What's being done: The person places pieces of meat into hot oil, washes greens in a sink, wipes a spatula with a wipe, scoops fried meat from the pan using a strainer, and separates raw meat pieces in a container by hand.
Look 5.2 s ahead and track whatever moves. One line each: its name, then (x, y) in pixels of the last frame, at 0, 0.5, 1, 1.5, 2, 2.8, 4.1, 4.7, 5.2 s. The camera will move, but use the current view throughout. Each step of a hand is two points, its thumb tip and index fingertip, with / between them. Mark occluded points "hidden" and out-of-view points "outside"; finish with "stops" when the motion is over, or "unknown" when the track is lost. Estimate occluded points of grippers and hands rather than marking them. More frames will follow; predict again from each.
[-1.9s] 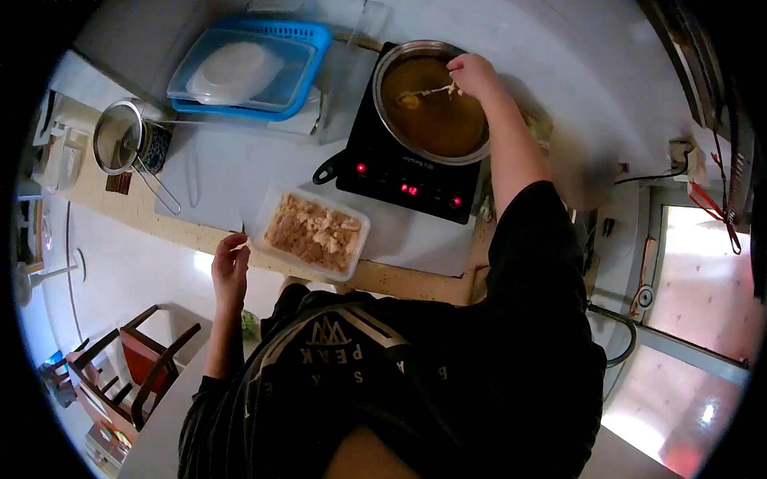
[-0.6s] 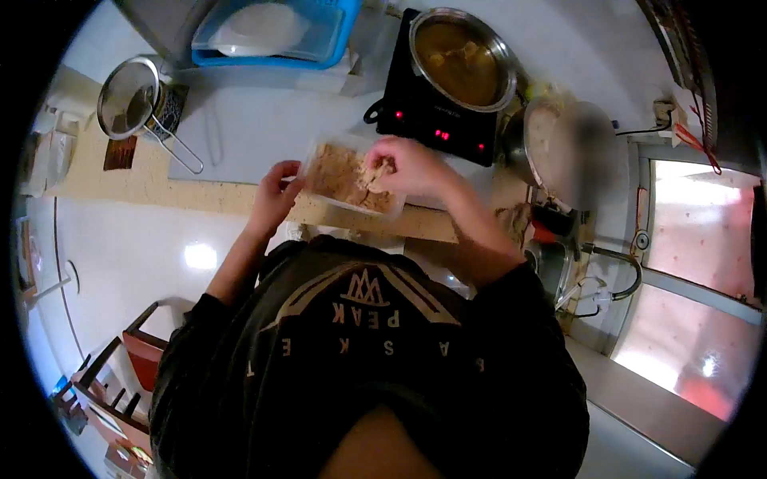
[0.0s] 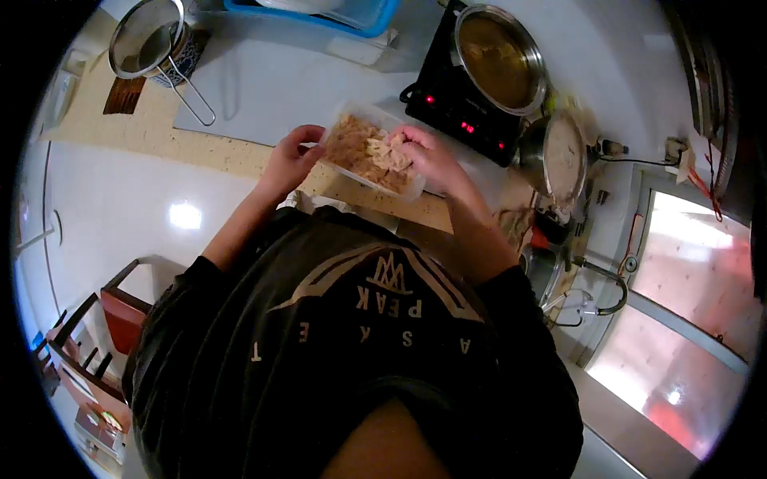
bunch of battered meat strips: (388, 152) (401, 148) (437, 149) (578, 101) (527, 69) (531, 82) (557, 45) (504, 29) hidden
right hand: (402, 150)/(391, 146) (408, 150)/(401, 142) (442, 152)/(432, 142) (602, 91)/(585, 73) (531, 54)/(524, 53) (546, 73)/(540, 69) (581, 29)/(580, 28) (515, 24)/(518, 21) (509, 78)/(502, 72)

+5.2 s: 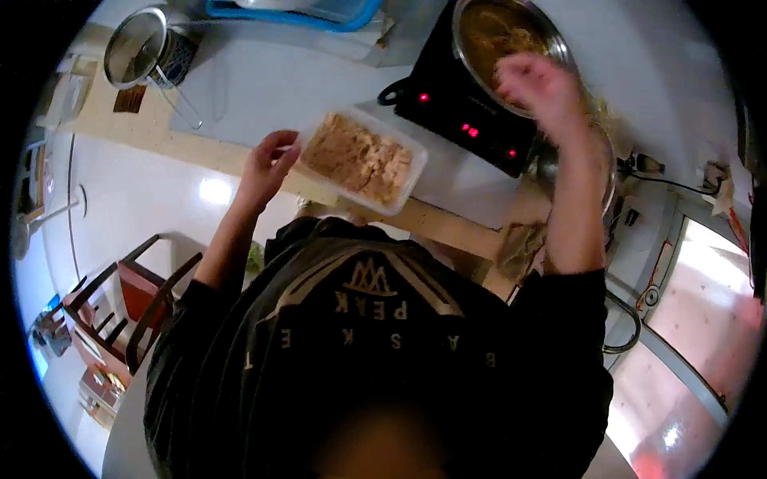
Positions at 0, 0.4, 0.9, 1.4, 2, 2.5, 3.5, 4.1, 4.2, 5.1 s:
bunch of battered meat strips: hidden hidden (362, 155) (398, 145) (539, 53) (501, 66) (505, 62) (527, 58) (534, 56) (545, 64)
right hand: (504, 73)/(497, 65) (345, 163)/(337, 134) (368, 161)/(364, 143) (403, 139)/(400, 121) (544, 43)/(540, 31) (496, 57)/(507, 47) (510, 58)/(515, 48) (540, 49)/(545, 44) (547, 48)/(553, 42) (550, 63)/(553, 55)

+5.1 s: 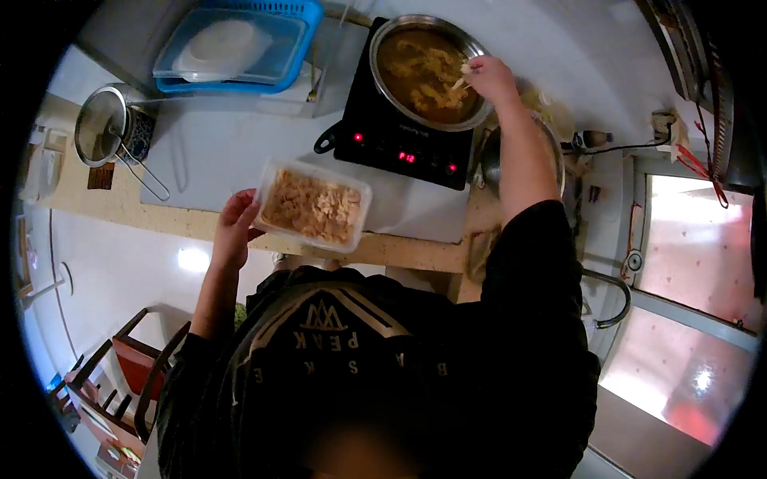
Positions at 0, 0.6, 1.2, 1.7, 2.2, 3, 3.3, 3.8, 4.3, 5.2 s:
bunch of battered meat strips: (463, 75) (435, 62) hidden hidden hidden hidden hidden hidden hidden hidden
bunch of battered meat strips: hidden hidden hidden hidden (308, 210) (402, 100) (489, 58) (465, 54) (433, 38) hidden
right hand: (466, 74)/(468, 65) (441, 56)/(442, 51) (394, 104)/(388, 93) (298, 214)/(286, 198) (307, 212)/(309, 207) (425, 99)/(429, 86) (494, 51)/(495, 46) (470, 53)/(468, 50) (446, 33)/(439, 30) (285, 217)/(275, 191)

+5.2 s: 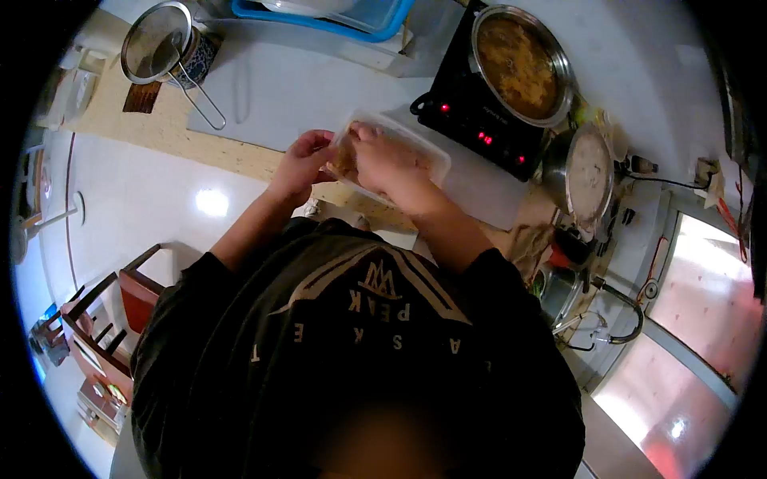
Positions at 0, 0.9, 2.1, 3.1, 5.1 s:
bunch of battered meat strips: hidden (435, 144) (502, 56) (503, 69) hidden
left hand: (334, 147)/(335, 139) (335, 146)/(335, 141) (382, 131)/(383, 101) (433, 118)/(450, 109) (527, 195)/(526, 188)
right hand: (358, 168)/(351, 140) (443, 148)/(445, 134) (503, 52)/(507, 46) (513, 56)/(513, 45) (529, 103)/(532, 85)

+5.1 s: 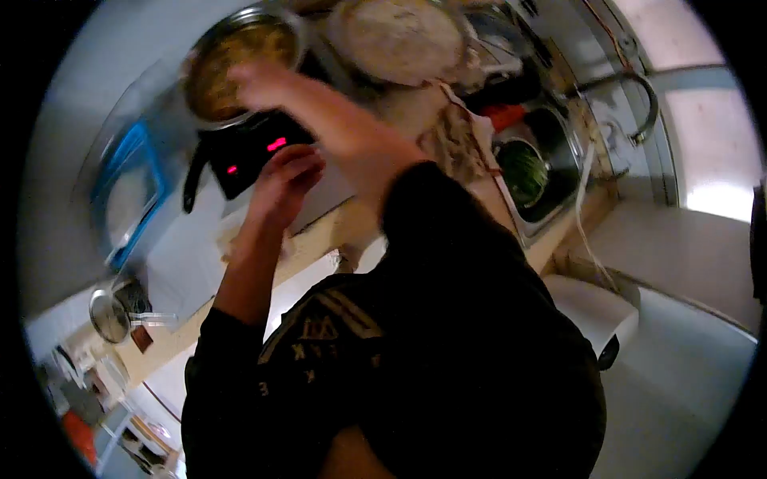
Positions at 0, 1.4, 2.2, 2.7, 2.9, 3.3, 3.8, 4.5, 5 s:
left hand: (308, 159)/(310, 150) (510, 177)/(529, 159) (523, 142)/(529, 135) (473, 154)/(484, 140) (486, 167)/(492, 145) (482, 169)/(479, 150) (489, 162)/(486, 143) (488, 165)/(477, 150) (479, 171)/(478, 151)
right hand: (241, 97)/(233, 82) (510, 165)/(521, 150) (532, 158)/(533, 155) (528, 111)/(530, 101) (498, 67)/(498, 58) (438, 29)/(435, 28) (436, 22)/(433, 23) (440, 19)/(437, 20) (435, 25)/(433, 26)

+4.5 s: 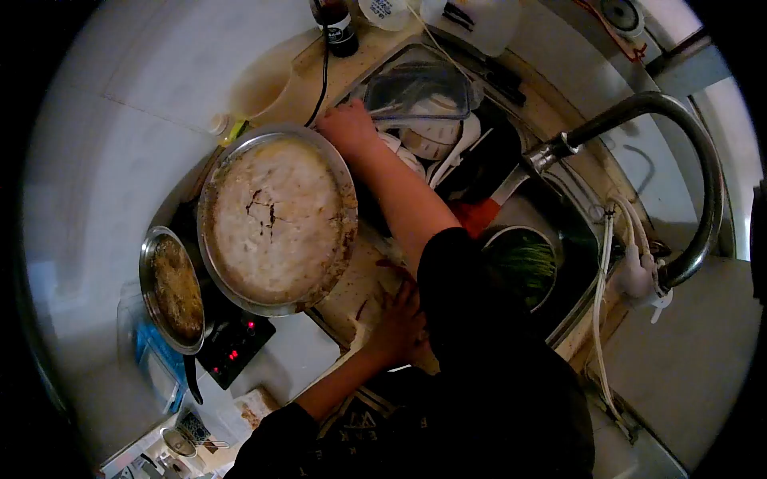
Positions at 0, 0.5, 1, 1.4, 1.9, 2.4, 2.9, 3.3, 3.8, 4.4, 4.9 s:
metal tongs: hidden hidden hidden hidden hidden hidden (339, 113) (371, 160) (477, 276) (491, 374) (504, 345)
left hand: (431, 342)/(421, 316) (427, 344)/(428, 310) (433, 342)/(435, 295) (433, 335)/(439, 296) (425, 351)/(425, 298) (439, 340)/(432, 302) (434, 339)/(439, 301) (435, 341)/(437, 304) (451, 329)/(444, 293) (499, 378)/(511, 362) (495, 359)/(504, 335)
right hand: (328, 131)/(328, 130) (329, 140)/(330, 140) (335, 127)/(324, 123) (336, 144)/(332, 141) (323, 153)/(324, 152) (323, 136)/(319, 130) (344, 116)/(345, 99) (378, 161)/(385, 143) (499, 304)/(525, 298) (567, 214)/(577, 196) (553, 234)/(563, 208)

